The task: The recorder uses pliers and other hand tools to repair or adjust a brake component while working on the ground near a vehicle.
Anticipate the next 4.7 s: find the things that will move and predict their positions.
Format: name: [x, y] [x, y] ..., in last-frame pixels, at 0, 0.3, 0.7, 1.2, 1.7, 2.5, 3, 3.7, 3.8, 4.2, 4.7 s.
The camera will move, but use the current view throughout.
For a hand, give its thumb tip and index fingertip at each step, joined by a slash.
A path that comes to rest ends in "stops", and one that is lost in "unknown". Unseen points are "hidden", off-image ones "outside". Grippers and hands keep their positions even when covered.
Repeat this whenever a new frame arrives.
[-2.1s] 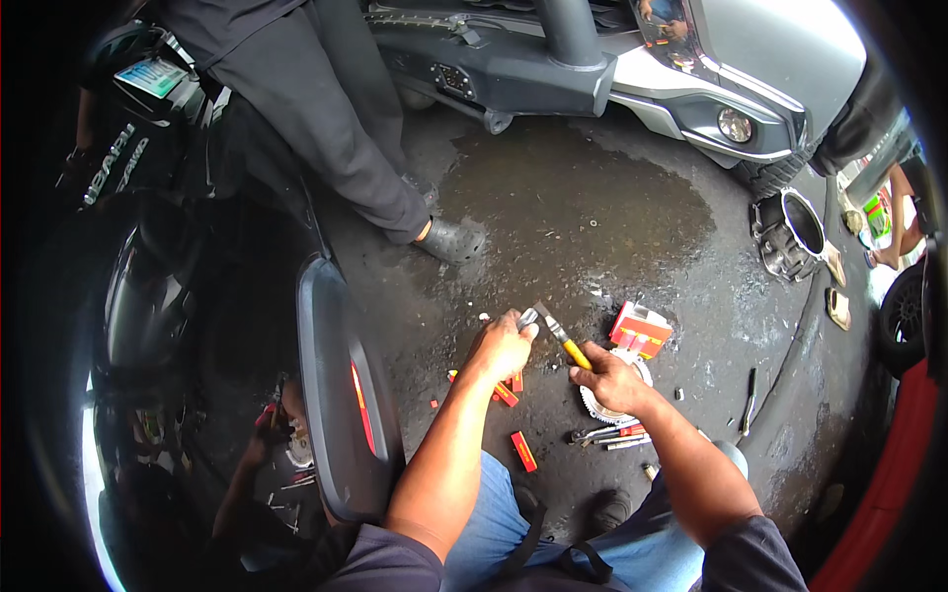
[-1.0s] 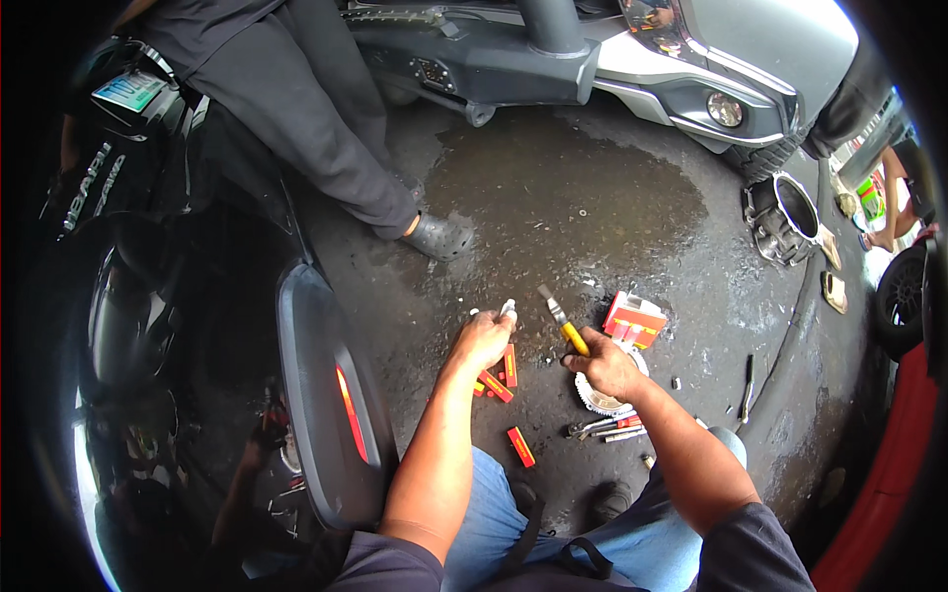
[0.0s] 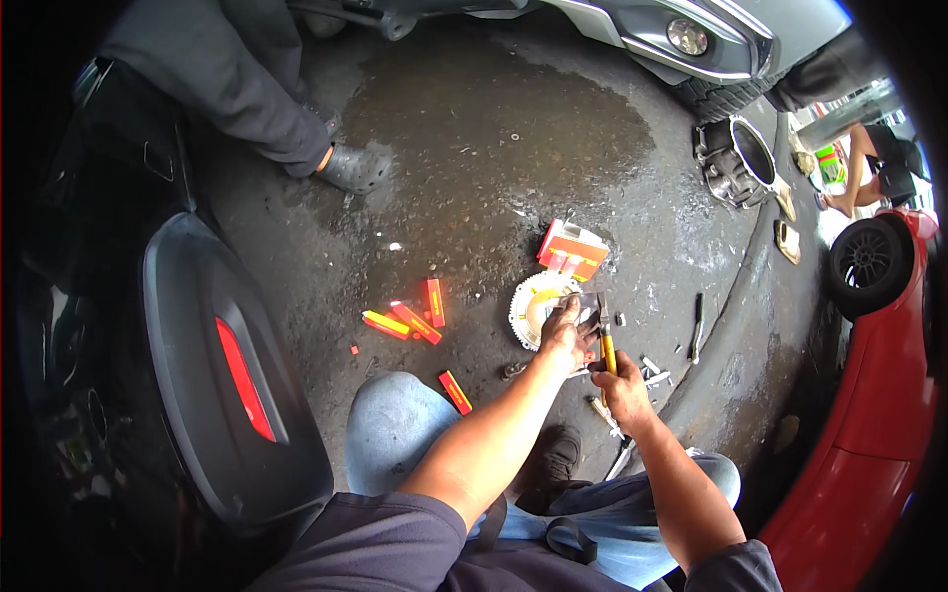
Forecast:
yellow-handled pliers: [607, 339] [609, 339] [607, 340] [609, 338] [617, 342] [611, 342] [544, 349] [522, 348] [525, 347] [533, 348] [536, 351]
spark plug: [584, 314] [589, 315] [587, 319] [589, 316] [598, 318] [582, 306] [545, 309] [525, 305] [524, 304] [530, 302] [533, 301]
left hand: [574, 297]/[581, 294] [579, 300]/[585, 297] [577, 301]/[584, 299] [579, 299]/[588, 296] [590, 300]/[603, 301] [575, 294]/[586, 314] [545, 298]/[533, 323] [526, 285]/[515, 304] [525, 285]/[514, 304] [534, 282]/[525, 302] [537, 281]/[522, 305]
right hand: [600, 375]/[600, 368] [599, 378]/[606, 369] [600, 377]/[609, 366] [608, 372]/[612, 361] [615, 373]/[625, 347] [619, 374]/[624, 352] [550, 376]/[564, 357] [514, 375]/[510, 358] [515, 375]/[508, 358] [522, 371]/[515, 357] [528, 363]/[516, 358]

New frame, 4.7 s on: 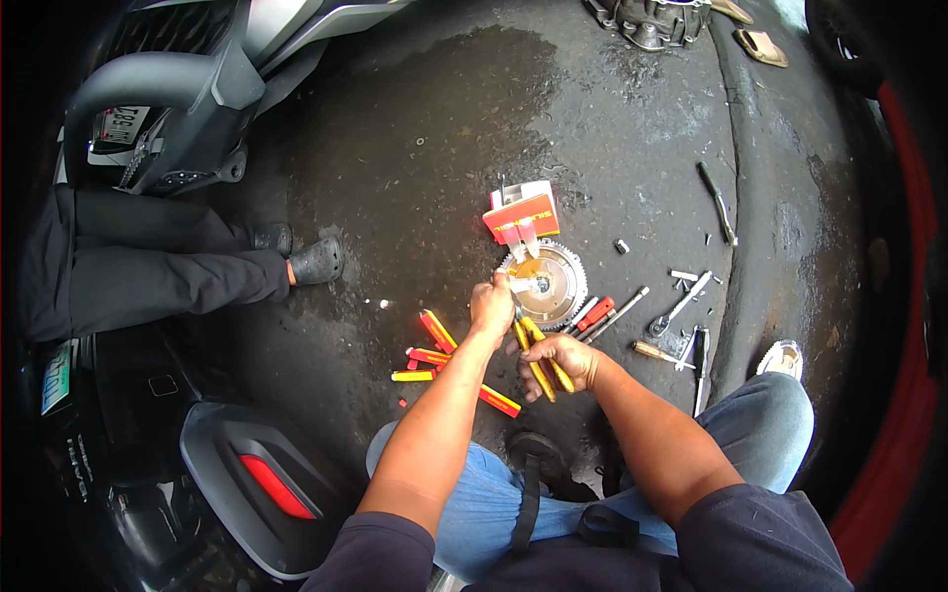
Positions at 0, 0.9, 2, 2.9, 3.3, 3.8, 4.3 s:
left hand: [505, 267]/[511, 294] [504, 261]/[508, 291] [519, 256]/[522, 290] [523, 249]/[523, 275] [518, 246]/[515, 272] [527, 269]/[518, 294] [514, 263]/[526, 271]
right hand: [526, 356]/[516, 355] [558, 356]/[554, 317] [554, 373]/[553, 313] [537, 373]/[533, 345] [535, 371]/[527, 350] [530, 370]/[543, 341] [539, 350]/[532, 336]

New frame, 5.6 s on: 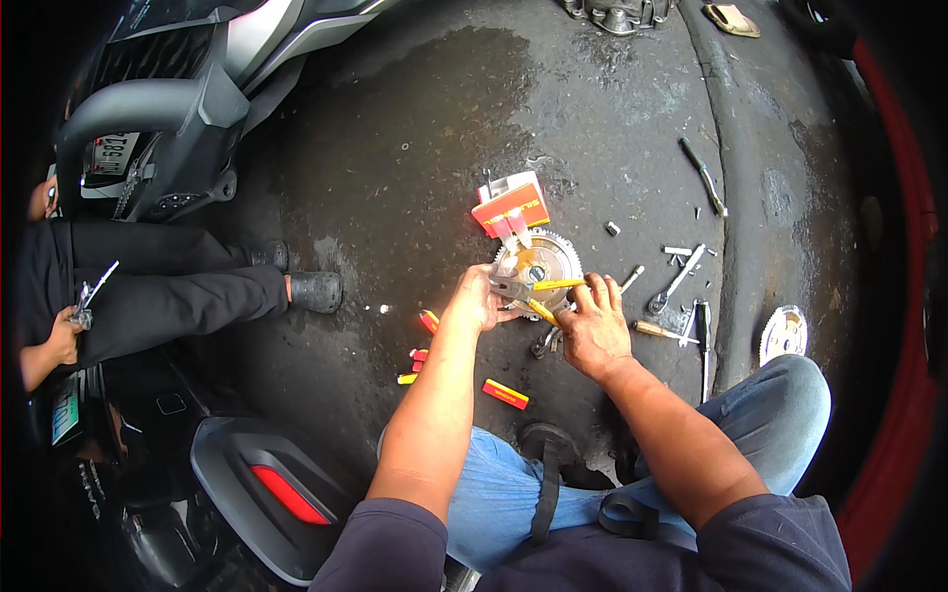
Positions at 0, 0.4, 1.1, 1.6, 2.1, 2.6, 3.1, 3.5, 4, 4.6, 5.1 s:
yellow-handled pliers: [542, 296] [539, 297] [543, 292] [540, 291] [546, 294] [534, 309] [529, 310] [530, 319] [527, 320] [534, 325] [537, 322]
spark plug: [504, 269] [503, 268] [503, 265] [497, 266] [504, 263] [512, 266] [508, 281] [512, 287] [513, 279] stops
left hand: [496, 265]/[518, 269] [492, 262]/[518, 266] [499, 249]/[514, 256] [489, 247]/[512, 257] [504, 255]/[528, 271] [499, 254]/[517, 270] [498, 262]/[505, 287] [503, 272]/[514, 294] [502, 269]/[517, 284] [500, 263]/[522, 277] [495, 260]/[517, 268]
right hand: [573, 328]/[563, 313] [571, 324]/[562, 313] [575, 321]/[565, 308] [573, 320]/[561, 302] [582, 318]/[578, 291] [554, 340]/[552, 316] [556, 341]/[559, 309] [555, 352]/[559, 319] [548, 349]/[549, 324] [543, 365]/[532, 348] [540, 359]/[531, 345]

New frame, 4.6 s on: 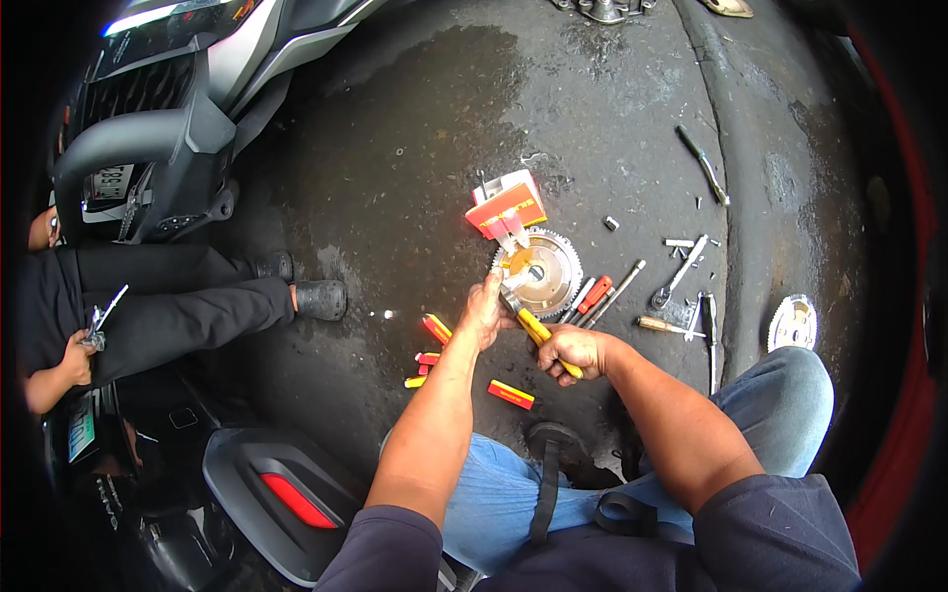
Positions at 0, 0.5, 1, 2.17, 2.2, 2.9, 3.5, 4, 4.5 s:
yellow-handled pliers: [533, 326] [536, 323] [535, 308] [536, 300] [536, 300] [531, 312] [529, 325] [519, 317] [527, 313]
spark plug: [512, 283] [513, 277] [503, 276] [501, 266] [500, 266] [503, 278] [507, 285] [494, 280] [506, 276]
left hand: [498, 265]/[521, 277] [493, 261]/[516, 268] [494, 267]/[521, 272] [498, 257]/[511, 264] [498, 257]/[510, 263] [497, 266]/[505, 286] [490, 270]/[511, 284] [475, 266]/[495, 288] [492, 255]/[503, 275]
right hand: [544, 366]/[533, 348] [540, 359]/[532, 346] [562, 340]/[558, 302] [564, 323]/[553, 304] [564, 323]/[554, 305] [557, 337]/[553, 304] [535, 356]/[526, 346] [538, 339]/[544, 298] [554, 343]/[552, 305]

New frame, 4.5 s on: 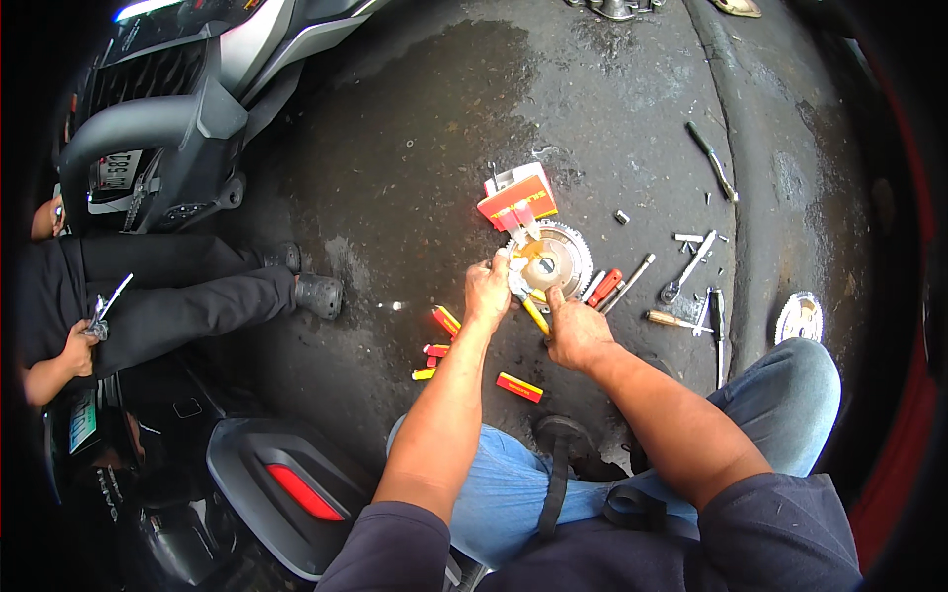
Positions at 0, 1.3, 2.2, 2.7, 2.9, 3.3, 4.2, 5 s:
left hand: [500, 248]/[511, 269] [522, 253]/[518, 282] [516, 244]/[523, 265] [512, 244]/[510, 268] [515, 242]/[510, 267] [524, 244]/[512, 266] [522, 253]/[514, 275] [520, 252]/[513, 272]
right hand: [561, 337]/[560, 299] [556, 357]/[549, 323] [550, 319]/[552, 308] [517, 323]/[517, 323] [512, 322]/[512, 323] [514, 326]/[508, 321] [523, 332]/[517, 328] [521, 332]/[515, 327]

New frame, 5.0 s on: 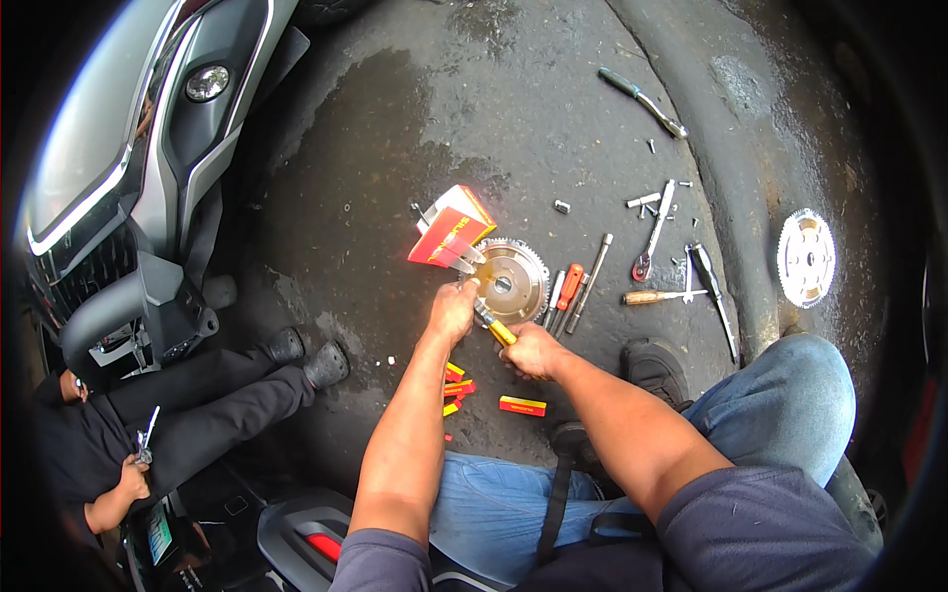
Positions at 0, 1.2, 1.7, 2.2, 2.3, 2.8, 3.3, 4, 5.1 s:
yellow-handled pliers: [502, 332] [523, 343] [563, 385] [572, 376] [574, 374] [576, 378] [576, 378] [576, 378] hidden
spark plug: [477, 300] [485, 324] [463, 301] [451, 288] [452, 290] [443, 279] [450, 271] [446, 285] [446, 285]
small red and yellow spark plug box: [453, 373] [453, 373] [453, 373] [453, 373] [453, 373] [453, 373] [453, 373] [453, 373] [374, 433]
left hand: [478, 279]/[479, 300] [500, 299]/[496, 310] [478, 300]/[472, 291] [466, 283]/[457, 277] [466, 286]/[459, 277] [466, 277]/[453, 268] [469, 272]/[460, 269] [451, 334]/[446, 341] [336, 434]/[359, 407]
right hand: [507, 354]/[502, 349] [546, 371]/[552, 332] [585, 378]/[590, 368] [596, 361]/[602, 355] [599, 358]/[603, 352] [599, 357]/[603, 351] [600, 358]/[601, 352] [576, 369]/[574, 347] [394, 447]/[405, 421]

